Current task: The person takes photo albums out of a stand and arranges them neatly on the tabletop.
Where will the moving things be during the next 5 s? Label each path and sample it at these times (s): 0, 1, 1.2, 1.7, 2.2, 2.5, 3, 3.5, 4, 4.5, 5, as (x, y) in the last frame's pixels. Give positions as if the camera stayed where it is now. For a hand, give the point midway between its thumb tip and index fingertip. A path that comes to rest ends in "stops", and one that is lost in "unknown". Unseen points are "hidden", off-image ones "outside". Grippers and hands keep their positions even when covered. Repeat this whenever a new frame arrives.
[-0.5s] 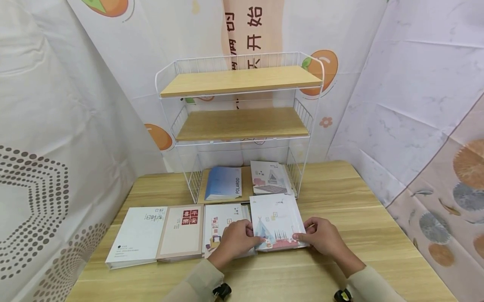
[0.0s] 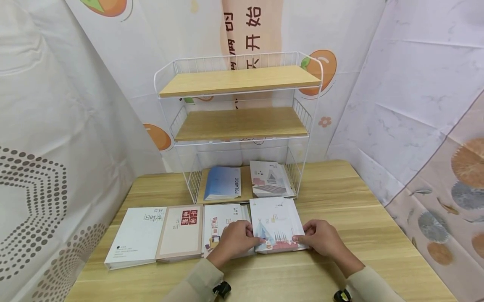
left hand: (257, 242) (255, 243) (255, 243) (255, 242) (254, 243) (254, 243) (255, 242) (252, 240) (243, 230) (231, 216) (220, 201)
right hand: (298, 238) (297, 241) (296, 241) (297, 241) (297, 241) (297, 240) (297, 240) (296, 236) (282, 225) (264, 216) (253, 208)

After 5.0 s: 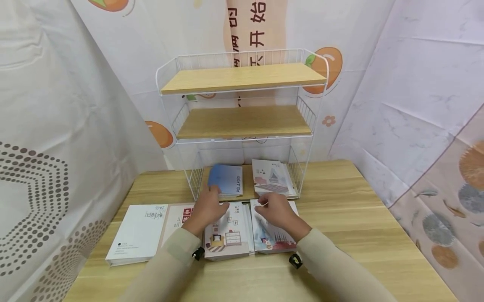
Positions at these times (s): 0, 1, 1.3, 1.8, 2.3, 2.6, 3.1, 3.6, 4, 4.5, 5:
blue Polaroid photo album: (225, 180) (225, 182) (225, 182) (224, 181) (222, 181) (222, 181) (224, 179) (223, 177) (224, 175) (230, 175) (239, 177)
left hand: (221, 200) (214, 185) (214, 186) (212, 188) (211, 188) (210, 186) (212, 182) (210, 181) (207, 180) (213, 182) (221, 186)
right hand: (255, 207) (239, 194) (237, 192) (235, 188) (232, 189) (232, 189) (233, 192) (234, 186) (236, 185) (244, 185) (253, 188)

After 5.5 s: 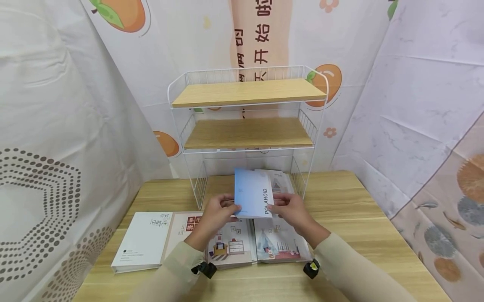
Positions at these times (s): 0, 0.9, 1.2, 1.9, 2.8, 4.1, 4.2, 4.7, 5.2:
blue Polaroid photo album: (253, 194) (279, 211) (289, 218) (309, 228) (326, 234) stops
left hand: (236, 203) (264, 221) (275, 229) (295, 241) (313, 245) (316, 242) (316, 242) (312, 240) (296, 226)
right hand: (269, 204) (295, 222) (306, 230) (327, 239) (345, 244) (346, 242) (346, 242) (348, 235) (327, 221)

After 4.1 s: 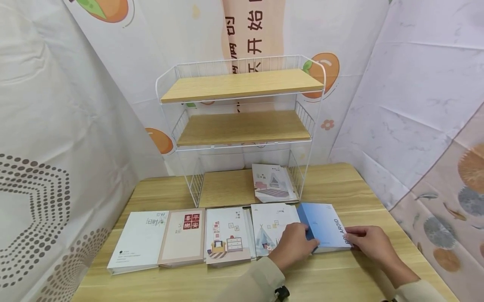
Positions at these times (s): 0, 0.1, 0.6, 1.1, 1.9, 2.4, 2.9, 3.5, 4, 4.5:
left hand: (315, 238) (314, 237) (310, 235) (294, 221) (265, 199) (259, 198) (260, 195) (261, 196) (258, 188) (255, 195)
right hand: (345, 236) (345, 236) (347, 230) (326, 216) (294, 200) (287, 194) (285, 196) (285, 198) (287, 194) (288, 195)

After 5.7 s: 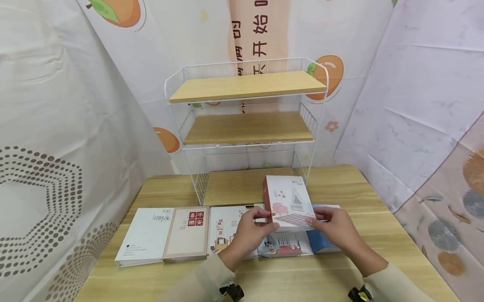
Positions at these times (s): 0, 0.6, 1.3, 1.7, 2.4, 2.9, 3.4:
white photo album with red spine: (290, 202) (308, 215) (335, 222) (344, 227) (358, 222) (367, 219) (372, 219)
left hand: (274, 222) (295, 239) (328, 246) (347, 257) (366, 253) (374, 251) (376, 251)
right hand: (308, 216) (333, 227) (365, 235) (376, 240) (389, 238) (396, 238) unknown

